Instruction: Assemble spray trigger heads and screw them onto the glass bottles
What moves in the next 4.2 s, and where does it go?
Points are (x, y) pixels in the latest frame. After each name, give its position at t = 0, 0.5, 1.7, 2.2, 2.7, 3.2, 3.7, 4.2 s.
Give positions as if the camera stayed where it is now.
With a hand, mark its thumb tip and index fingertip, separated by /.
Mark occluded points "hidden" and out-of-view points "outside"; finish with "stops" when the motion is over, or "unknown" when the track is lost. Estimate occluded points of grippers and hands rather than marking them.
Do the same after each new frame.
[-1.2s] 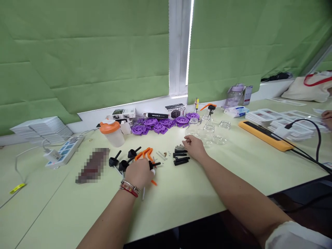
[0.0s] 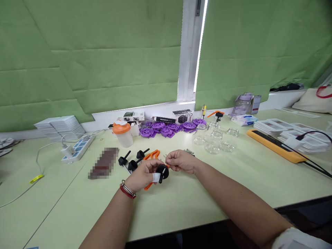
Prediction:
black spray head with metal stem: (162, 172) (160, 171) (142, 155) (143, 156) (145, 156) (146, 157) (163, 163) (177, 149)
orange trigger lever: (149, 185) (146, 183) (131, 172) (131, 174) (131, 174) (132, 174) (156, 179) (147, 169)
left hand: (165, 178)/(167, 170) (162, 174)/(165, 168) (139, 161)/(145, 156) (140, 161)/(147, 155) (142, 161)/(147, 157) (143, 161)/(149, 157) (166, 170)/(166, 160) (148, 159)/(147, 159)
right hand: (166, 160)/(167, 163) (165, 165)/(166, 165) (169, 163)/(169, 166) (169, 164)/(167, 165) (180, 168)/(175, 170) (180, 165)/(179, 168) (161, 163)/(161, 160) (176, 148)/(176, 146)

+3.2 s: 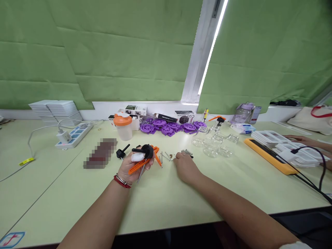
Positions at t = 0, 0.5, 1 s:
black spray head with metal stem: (147, 151) (163, 160) (178, 148)
orange trigger lever: (138, 167) (158, 175) (147, 165)
left hand: (145, 155)/(151, 152) (166, 167)/(167, 157) (147, 155)/(146, 154)
right hand: (178, 164)/(176, 167) (161, 160)/(160, 157) (177, 147)/(177, 144)

